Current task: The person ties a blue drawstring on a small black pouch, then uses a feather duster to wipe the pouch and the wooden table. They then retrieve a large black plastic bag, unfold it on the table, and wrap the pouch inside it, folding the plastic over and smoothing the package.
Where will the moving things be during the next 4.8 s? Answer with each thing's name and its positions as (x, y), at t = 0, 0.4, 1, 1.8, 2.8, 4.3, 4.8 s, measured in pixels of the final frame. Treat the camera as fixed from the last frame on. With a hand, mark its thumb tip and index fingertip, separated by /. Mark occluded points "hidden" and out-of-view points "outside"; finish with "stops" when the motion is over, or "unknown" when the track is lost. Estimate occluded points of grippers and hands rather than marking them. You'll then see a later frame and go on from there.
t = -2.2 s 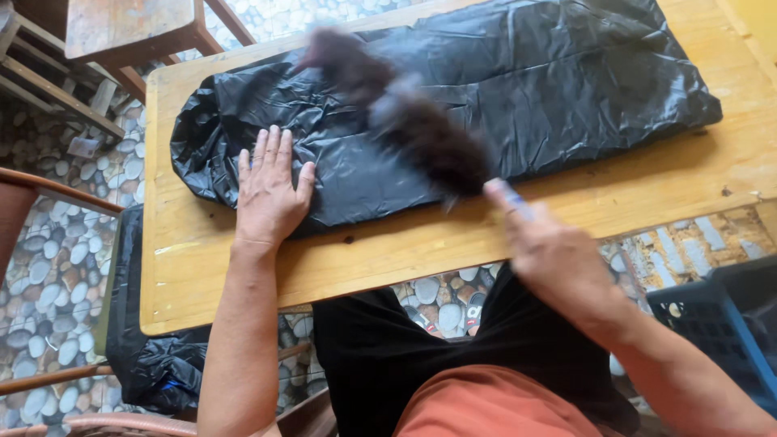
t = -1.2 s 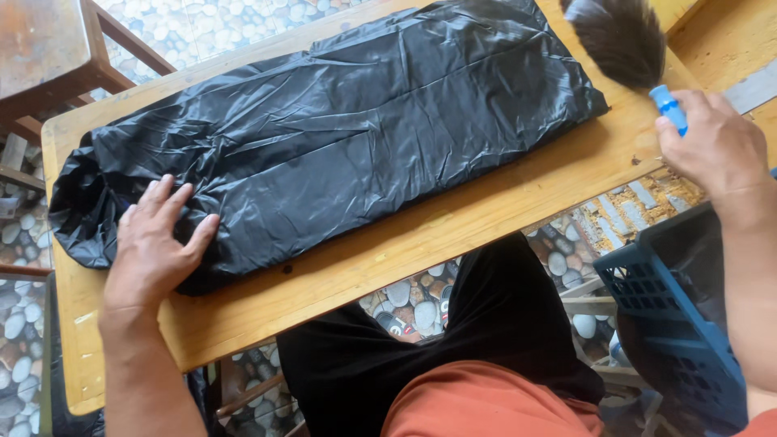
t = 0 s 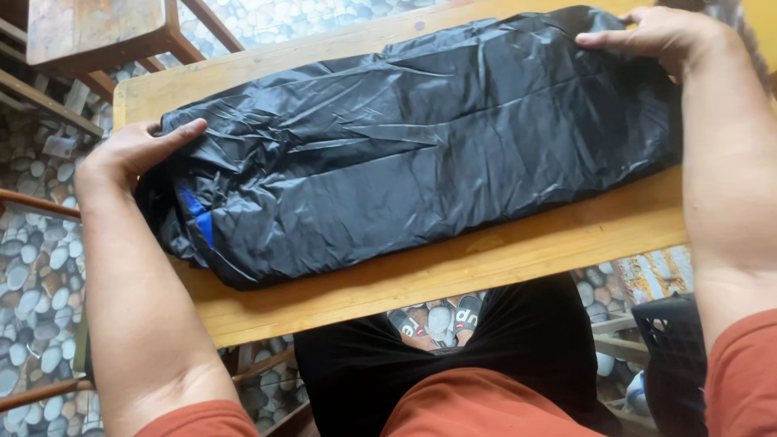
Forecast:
feather duster with blue handle: (736, 30) (736, 30) (736, 30) (736, 30) hidden hidden (274, 231)
large black plastic bag: (419, 146) (409, 146) (414, 157) (390, 177) (325, 104) (438, 181) (446, 175)
left hand: (208, 127)/(187, 139) (204, 123)/(177, 126) (195, 139)/(188, 125) (191, 145)/(182, 127) (147, 161)/(123, 158) (255, 274)/(231, 245) (225, 245)/(208, 236)
right hand: (579, 49)/(614, 38) (586, 36)/(575, 29) (598, 26)/(591, 38) (505, 89)/(538, 73) unknown

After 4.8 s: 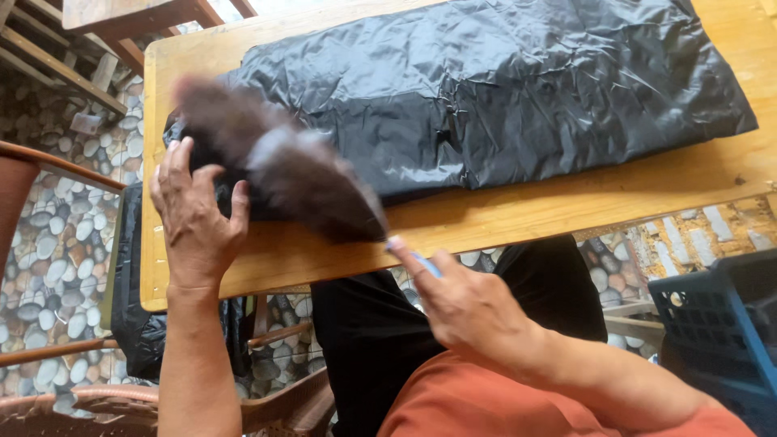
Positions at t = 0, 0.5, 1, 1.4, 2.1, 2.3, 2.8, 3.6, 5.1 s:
feather duster with blue handle: (291, 172) (718, 66) (292, 173) (739, 50) outside (748, 20) stops
large black plastic bag: (461, 107) (461, 107) (461, 107) (461, 107) (442, 115) (438, 119) (462, 105) (464, 105) (474, 148)
left hand: (243, 194)/(227, 186) (257, 189)/(244, 179) (245, 185)/(236, 179) (253, 174)/(240, 181) (213, 134)/(151, 145) (213, 125)/(171, 156) (246, 115)/(213, 137) (238, 112)/(242, 113) (242, 223)/(255, 215)
right hand: (428, 295)/(406, 247) (705, 230)/(734, 183) (437, 290)/(409, 245) (748, 192)/(762, 145) (765, 132)/outside (768, 64)/outside (637, 32)/(654, 37) (657, 43)/(654, 77) (701, 79)/(688, 17)

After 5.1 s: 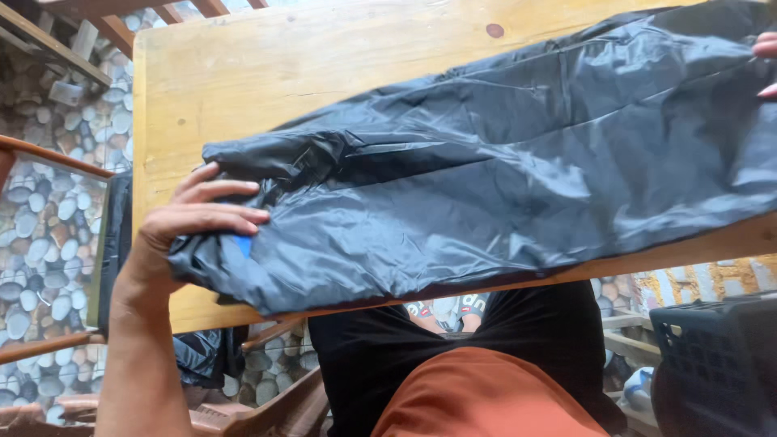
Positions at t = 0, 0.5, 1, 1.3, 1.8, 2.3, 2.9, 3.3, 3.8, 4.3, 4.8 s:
large black plastic bag: (492, 170) (477, 151) (454, 161) (451, 150) (447, 136) (442, 123) (441, 134) (458, 118) (475, 100) (446, 95) (455, 99)
left hand: (242, 256)/(256, 243) (189, 201)/(237, 189) (243, 254)/(221, 186) (299, 290)/(319, 211) (270, 267)/(286, 189) (264, 213)/(276, 199) (229, 192)/(229, 193) (229, 171)/(228, 168) (256, 121)/(246, 123) (265, 127)/(222, 138) (262, 120)/(217, 138)

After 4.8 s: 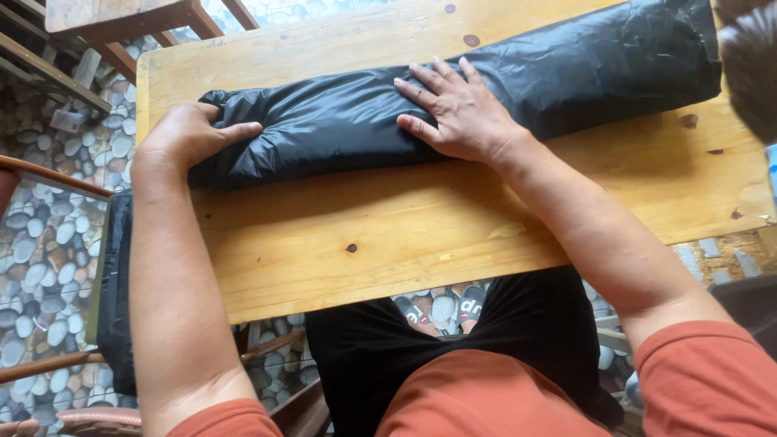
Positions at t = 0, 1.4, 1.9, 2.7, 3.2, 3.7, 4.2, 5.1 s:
large black plastic bag: (443, 107) (421, 112) (430, 107) (436, 108) (404, 116) (414, 118) (413, 112) (390, 122)
left hand: (262, 133)/(221, 151) (312, 129)/(281, 99) (308, 134)/(280, 102) (298, 136)/(268, 100) (286, 137)/(261, 105) (284, 138)/(259, 109) (286, 136)/(260, 103) (211, 104)/(222, 81)
right hand: (402, 130)/(397, 88) (598, 73)/(606, 40) (585, 45)/(600, 27) (315, 146)/(316, 103) (512, 88)/(520, 53) (596, 64)/(608, 50) (429, 87)/(438, 101) (240, 165)/(228, 127)

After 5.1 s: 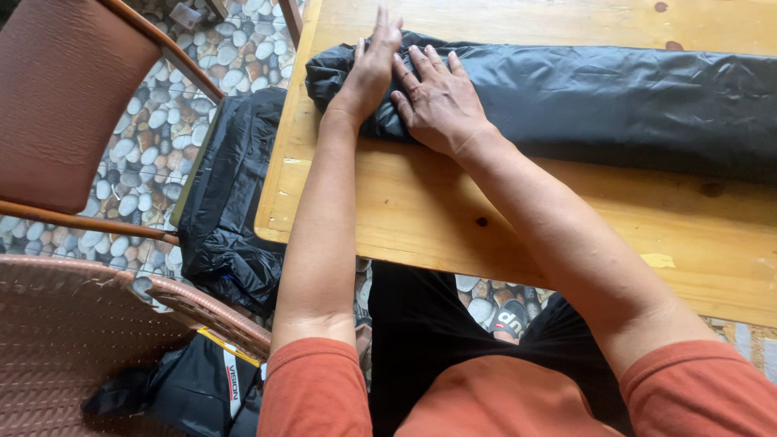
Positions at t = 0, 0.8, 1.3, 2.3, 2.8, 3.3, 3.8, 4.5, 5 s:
large black plastic bag: (565, 107) (577, 101) (581, 101) (587, 103) (587, 102) (603, 105) (633, 105) (649, 111) (647, 107)
left hand: (399, 32)/(407, 12) (379, 84)/(338, 70) (388, 102)/(352, 61) (385, 86)/(352, 60) (414, 90)/(373, 82) (419, 84)/(401, 73) (450, 112)/(437, 62) (471, 133)/(454, 62) (464, 126)/(476, 87)
right hand: (393, 103)/(393, 61) (393, 100)/(383, 63) (393, 98)/(403, 53) (424, 84)/(408, 63) (418, 86)/(413, 69) (436, 102)/(439, 100) (459, 78)/(434, 63) (476, 34)/(481, 36) (497, 30)/(498, 6)

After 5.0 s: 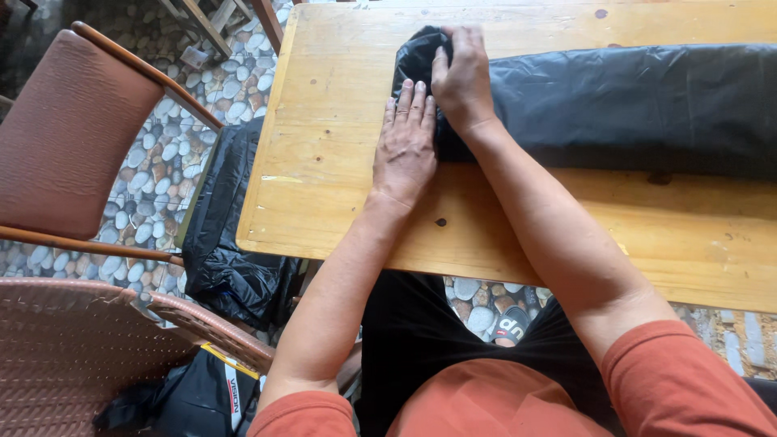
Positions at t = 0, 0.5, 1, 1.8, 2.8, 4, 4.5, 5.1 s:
large black plastic bag: (585, 107) (590, 108) (595, 107) (616, 109) (643, 111) (654, 102) (666, 102) (635, 118)
left hand: (425, 137)/(433, 101) (425, 135)/(433, 97) (426, 131)/(395, 127) (428, 115)/(396, 108) (441, 131)/(419, 83) (486, 137)/(495, 103) (528, 78)/(504, 61) (524, 107)/(557, 71)
right hand: (441, 50)/(441, 29) (417, 96)/(426, 70) (420, 99)/(427, 71) (440, 110)/(438, 86) (470, 136)/(461, 110) (490, 144)/(490, 78) (493, 145)/(485, 85) (591, 112)/(602, 80)

